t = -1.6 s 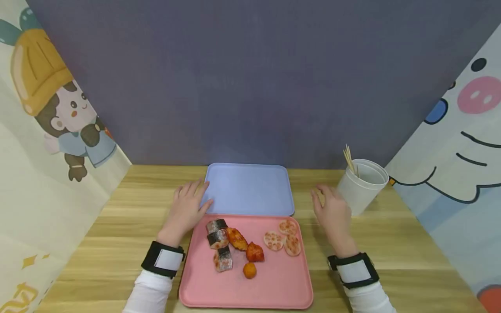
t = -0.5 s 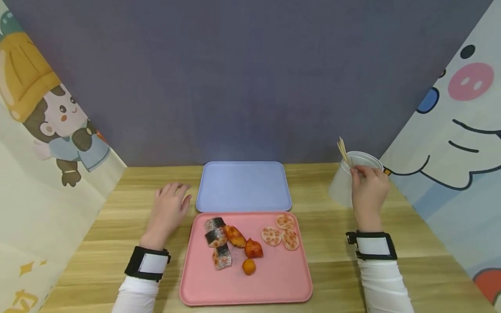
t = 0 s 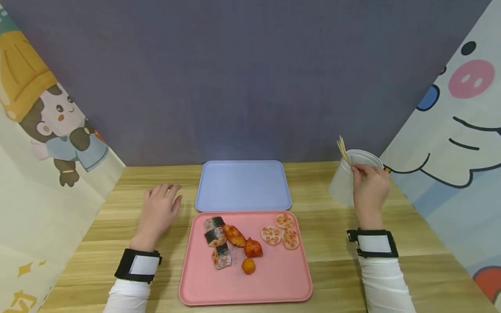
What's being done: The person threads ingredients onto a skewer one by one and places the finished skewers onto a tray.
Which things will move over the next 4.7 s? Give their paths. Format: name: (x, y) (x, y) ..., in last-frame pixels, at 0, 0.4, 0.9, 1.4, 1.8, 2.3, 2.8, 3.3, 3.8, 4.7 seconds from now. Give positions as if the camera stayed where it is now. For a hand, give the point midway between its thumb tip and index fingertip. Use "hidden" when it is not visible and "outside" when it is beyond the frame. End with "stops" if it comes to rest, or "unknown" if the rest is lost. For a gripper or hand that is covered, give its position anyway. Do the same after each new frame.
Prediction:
wooden skewer: hidden hidden hidden hidden (375, 166) (377, 165) (327, 172) (305, 177) (289, 184) (279, 181)
left hand: (180, 192) (180, 193) (181, 188) (189, 180) (199, 177) (207, 172) (224, 171) (248, 175) (275, 188) (278, 191)
right hand: (360, 167) (360, 166) (366, 160) (380, 154) (401, 154) (398, 160) (357, 163) (329, 171) (313, 178) (305, 176)

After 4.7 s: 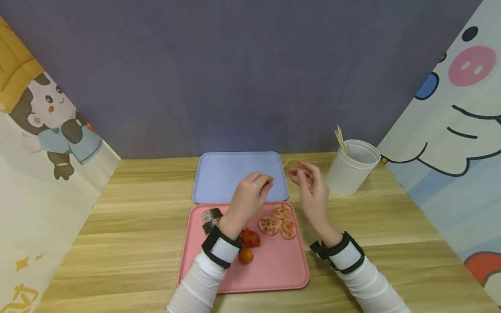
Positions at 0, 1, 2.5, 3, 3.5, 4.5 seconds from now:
wooden skewer: (276, 173) (261, 169) (306, 171) (317, 168) (317, 168) (306, 170)
lotus root slice: (287, 229) (287, 229) (287, 229) (291, 229) (290, 229) (276, 211)
left hand: (275, 183) (271, 174) (289, 230) (289, 228) (288, 226) (279, 213)
right hand: (302, 168) (290, 192) (336, 186) (348, 185) (349, 185) (339, 183)

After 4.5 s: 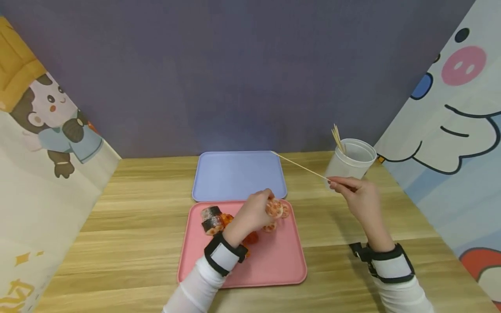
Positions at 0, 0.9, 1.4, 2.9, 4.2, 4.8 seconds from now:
wooden skewer: (304, 168) (276, 166) (263, 165) (251, 169) (254, 170) (255, 171)
lotus root slice: (274, 208) (234, 178) (214, 163) (198, 150) (215, 156) (221, 160)
left hand: (277, 210) (237, 179) (215, 163) (196, 148) (214, 154) (220, 158)
right hand: (335, 181) (309, 176) (296, 173) (290, 182) stops

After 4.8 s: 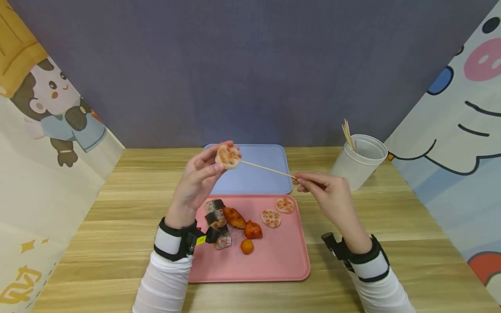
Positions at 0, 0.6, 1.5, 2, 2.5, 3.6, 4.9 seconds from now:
wooden skewer: (261, 167) (262, 168) (258, 172) (248, 175) (245, 176) (269, 163) (320, 164)
lotus root slice: (229, 156) (229, 157) (233, 163) (261, 180) (269, 186) (289, 174) (339, 176)
left hand: (227, 153) (230, 154) (233, 161) (264, 179) (272, 185) (278, 194) (281, 215)
right hand: (301, 178) (303, 179) (299, 186) (287, 194) (285, 195) (304, 183) (354, 186)

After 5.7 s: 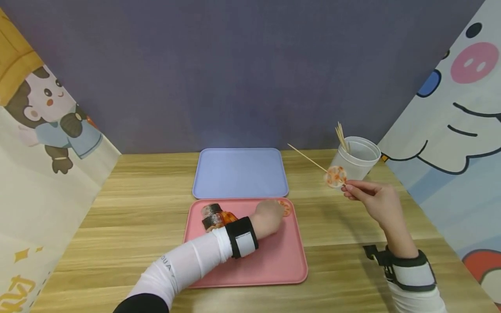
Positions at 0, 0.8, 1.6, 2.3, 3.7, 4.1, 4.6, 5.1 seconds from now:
wooden skewer: (318, 165) (304, 163) (290, 159) (282, 151) (265, 165) stops
lotus root slice: (336, 177) (321, 173) (307, 169) (300, 162) (290, 175) stops
lotus root slice: hidden (265, 200) (242, 179) (231, 162) (214, 142) (216, 143) stops
left hand: (276, 221) (266, 204) (248, 179) (236, 162) (216, 137) (218, 138) (219, 139) (221, 140)
right hand: (350, 186) (337, 182) (322, 176) (315, 169) (307, 183) (307, 183) unknown

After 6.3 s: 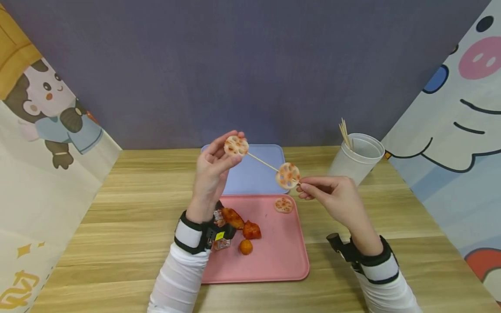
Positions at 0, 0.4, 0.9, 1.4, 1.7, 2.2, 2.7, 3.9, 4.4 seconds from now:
wooden skewer: (266, 164) (266, 164) (267, 164) (266, 166) (266, 167) (260, 164) (262, 165) (271, 155) (294, 157)
lotus root slice: (288, 176) (287, 176) (289, 176) (287, 178) (286, 180) (279, 181) (282, 181) (289, 174) (310, 173)
lotus root slice: (236, 147) (237, 147) (238, 148) (239, 149) (239, 150) (260, 164) (263, 167) (273, 158) (296, 160)
left hand: (238, 144) (239, 144) (241, 144) (242, 146) (242, 147) (262, 161) (269, 166) (272, 165) (290, 193)
right hand: (304, 185) (304, 186) (305, 186) (303, 188) (303, 189) (294, 194) (296, 194) (303, 187) (324, 184)

